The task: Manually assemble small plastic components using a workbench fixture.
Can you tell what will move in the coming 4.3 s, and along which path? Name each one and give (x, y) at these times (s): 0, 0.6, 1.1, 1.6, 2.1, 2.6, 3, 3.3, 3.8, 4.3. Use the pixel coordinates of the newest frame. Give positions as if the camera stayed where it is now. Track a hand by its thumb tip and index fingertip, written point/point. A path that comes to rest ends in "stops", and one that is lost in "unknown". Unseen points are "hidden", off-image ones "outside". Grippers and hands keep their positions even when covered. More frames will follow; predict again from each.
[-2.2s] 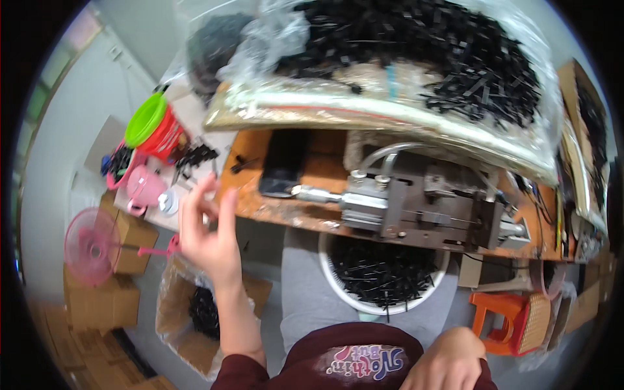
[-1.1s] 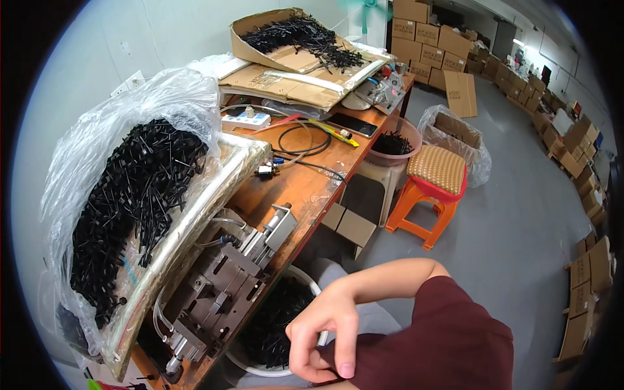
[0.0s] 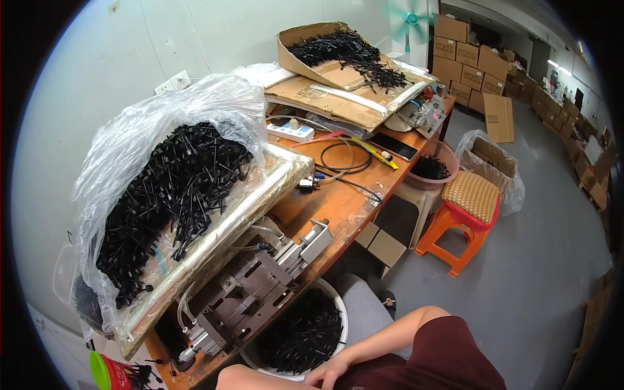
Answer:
bunch of black plastic stems: hidden hidden hidden (186, 241) (177, 199) (261, 296) (288, 292) (291, 298) (305, 300) (281, 300)
black plastic stem with cap: hidden hidden hidden hidden hidden (255, 342) (244, 301) (243, 298) (243, 299) (251, 310)
left hand: (348, 353)/(351, 352) (356, 376)/(359, 373) outside outside (262, 365)/(260, 364) (275, 346)/(266, 330) (275, 331)/(264, 320) (271, 326)/(263, 316) (274, 326)/(265, 318) (292, 346)/(270, 330)
right hand: outside (331, 379)/(314, 377) (215, 245)/(214, 240) (198, 232)/(191, 230) (170, 208)/(177, 207) (254, 308)/(255, 308) (281, 305)/(279, 301) (287, 314)/(282, 307) (295, 312)/(292, 299) (287, 323)/(274, 315)

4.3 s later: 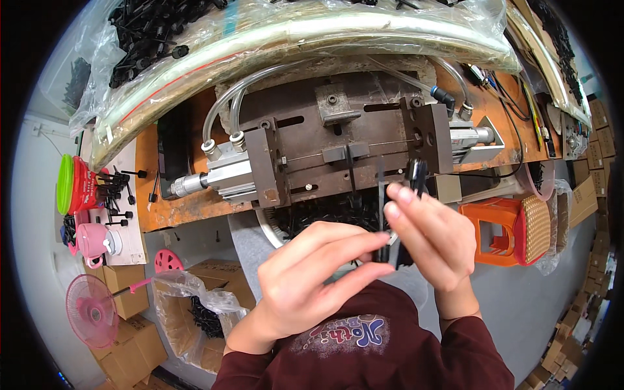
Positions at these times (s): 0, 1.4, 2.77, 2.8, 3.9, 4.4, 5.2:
bunch of black plastic stems: hidden hidden hidden hidden outside outside (453, 136)
black plastic stem with cap: (382, 219) (342, 152) hidden hidden hidden hidden hidden
black plastic stem with cap: hidden (452, 202) (347, 143) (346, 141) hidden hidden hidden
left hand: (379, 268)/(377, 233) (347, 222)/(350, 199) (354, 279)/(353, 254) (354, 281)/(353, 255) (348, 302)/(341, 293) (349, 302)/(344, 287) (398, 179)/(404, 150)
right hand: (394, 226)/(392, 207) (456, 204)/(427, 177) (361, 207)/(358, 194) (359, 206)/(356, 193) outside outside (421, 125)/(408, 98)

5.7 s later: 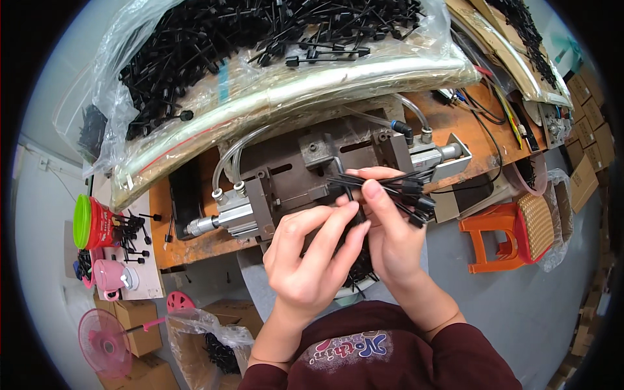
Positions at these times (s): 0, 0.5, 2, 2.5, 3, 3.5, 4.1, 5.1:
bunch of black plastic stems: (402, 192) (443, 213) (444, 210) (447, 230) (392, 267) (408, 249) (395, 251) (408, 256)
black plastic stem with cap: (345, 183) (328, 183) hidden hidden hidden hidden hidden hidden
black plastic stem with cap: hidden hidden (326, 219) (324, 182) (329, 199) hidden hidden hidden
left hand: (354, 225)/(347, 205) (341, 238)/(339, 223) (340, 263)/(333, 247) (341, 235)/(338, 218) (378, 286)/(370, 252) (340, 243)/(338, 226) (361, 256)/(354, 230) (339, 237)/(337, 219)
right hand: (368, 183)/(361, 168) (420, 205)/(424, 187) (432, 208)/(417, 195) (431, 234)/(428, 218) (380, 253)/(377, 236) (383, 228)/(390, 210) (384, 246)/(386, 231) (383, 235)/(399, 225)

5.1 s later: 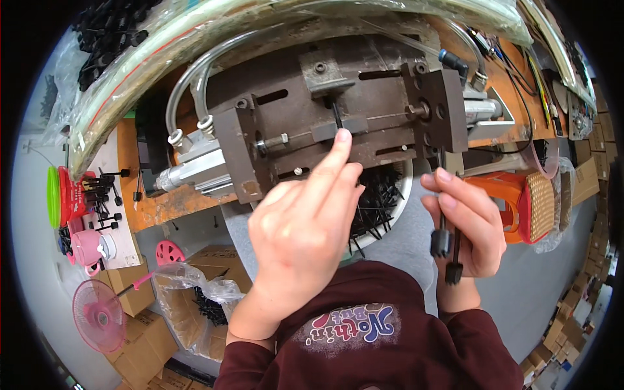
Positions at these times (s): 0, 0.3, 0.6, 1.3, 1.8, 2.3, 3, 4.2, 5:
bunch of black plastic stems: hidden hidden hidden hidden hidden hidden outside (344, 85) (498, 160)
black plastic stem with cap: (337, 117) (345, 141) hidden hidden hidden hidden hidden hidden hidden
black plastic stem with cap: hidden (397, 214) (343, 134) (340, 114) hidden hidden hidden hidden hidden
black plastic stem with cap: hidden (415, 250) (441, 251) (443, 174) (339, 114) hidden hidden hidden hidden
left hand: (350, 195)/(352, 171) (386, 257)/(382, 214) (346, 208)/(352, 190) (347, 186)/(347, 169) (350, 276)/(346, 258) (363, 282)/(358, 258) (360, 288)/(353, 267) (307, 266)/(231, 156) (352, 210)/(354, 185)
right hand: (414, 202)/(443, 196) (398, 207)/(404, 194) (376, 272)/(434, 193) (394, 245)/(426, 204) (360, 191)/(359, 175) (346, 165)/(355, 121) outside (384, 63)/(358, 21) (463, 137)/(453, 104)

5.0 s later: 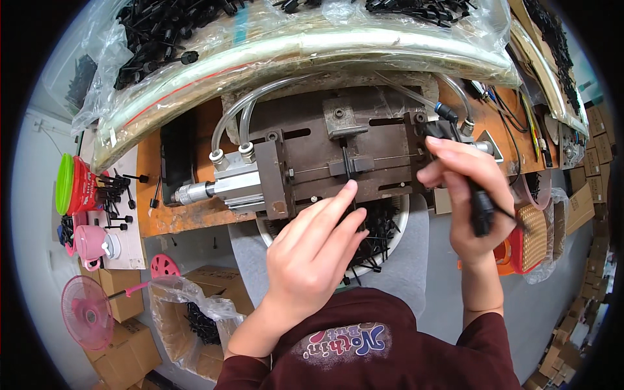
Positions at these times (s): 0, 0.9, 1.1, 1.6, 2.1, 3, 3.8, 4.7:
bunch of black plastic stems: (473, 190) (454, 204) (449, 207) (474, 224) (466, 241) (435, 253) (407, 275) hidden
black plastic stem with cap: hidden (412, 222) (414, 231) (352, 165) (350, 157) hidden hidden hidden
left hand: (355, 234)/(359, 212) (372, 235)/(379, 207) (377, 265)/(395, 239) (355, 230)/(355, 213) (358, 221)/(356, 204) (354, 225)/(357, 205) (401, 285)/(403, 257) (355, 220)/(357, 202)
right hand: (446, 174)/(439, 149) (455, 191)/(434, 203) (439, 203)/(418, 216) (449, 212)/(439, 193) (438, 212)/(436, 197) (408, 218)/(407, 198) (382, 239)/(378, 203) (457, 221)/(420, 214)

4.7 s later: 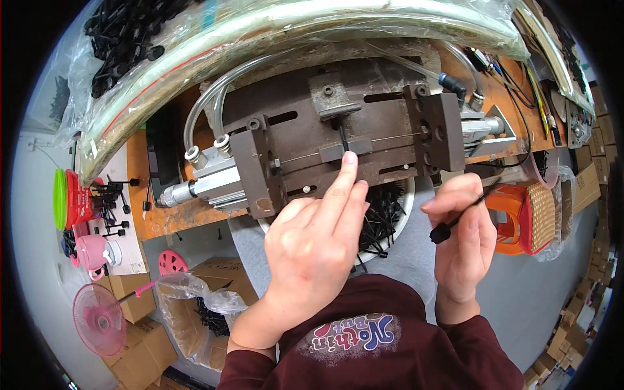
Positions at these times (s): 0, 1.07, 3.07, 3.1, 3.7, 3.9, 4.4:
black plastic stem with cap: (458, 216) (341, 142) hidden hidden hidden hidden hidden
left hand: (354, 210)/(354, 190) (352, 211)/(351, 193) (373, 290)/(380, 268) (374, 290)/(380, 268) (373, 290)/(381, 267) (374, 289)/(383, 266) (372, 289)/(383, 260)
right hand: (470, 212)/(426, 202) (404, 221)/(397, 209) outside outside outside outside outside

